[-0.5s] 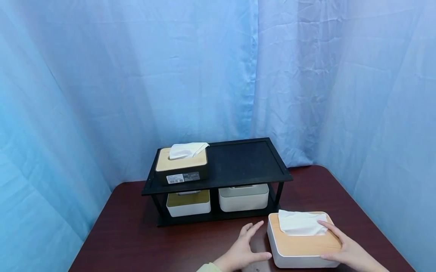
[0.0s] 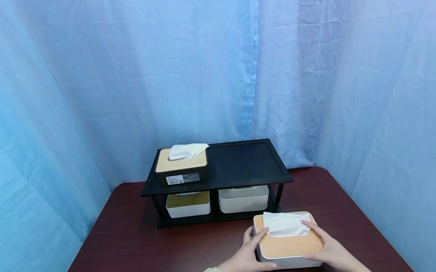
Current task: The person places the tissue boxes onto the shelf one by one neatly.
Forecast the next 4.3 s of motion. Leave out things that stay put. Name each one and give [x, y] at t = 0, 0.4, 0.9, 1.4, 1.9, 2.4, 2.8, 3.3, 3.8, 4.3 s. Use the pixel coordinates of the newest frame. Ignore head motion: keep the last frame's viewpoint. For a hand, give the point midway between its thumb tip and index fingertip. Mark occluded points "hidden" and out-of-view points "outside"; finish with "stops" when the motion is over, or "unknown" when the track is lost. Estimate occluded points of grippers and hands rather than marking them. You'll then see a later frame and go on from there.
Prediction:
white tissue box with light wooden lid: [288, 240] [281, 239] [274, 240] [267, 241] [260, 241] [260, 232] [261, 202] [250, 186] [247, 177] [246, 167]
left hand: [275, 242] [267, 241] [258, 242] [252, 243] [247, 243] [245, 236] [243, 212] [232, 192] [230, 174] [230, 160]
right hand: [305, 233] [297, 233] [292, 235] [288, 237] [281, 237] [282, 229] [285, 205] [273, 187] [270, 170] [268, 157]

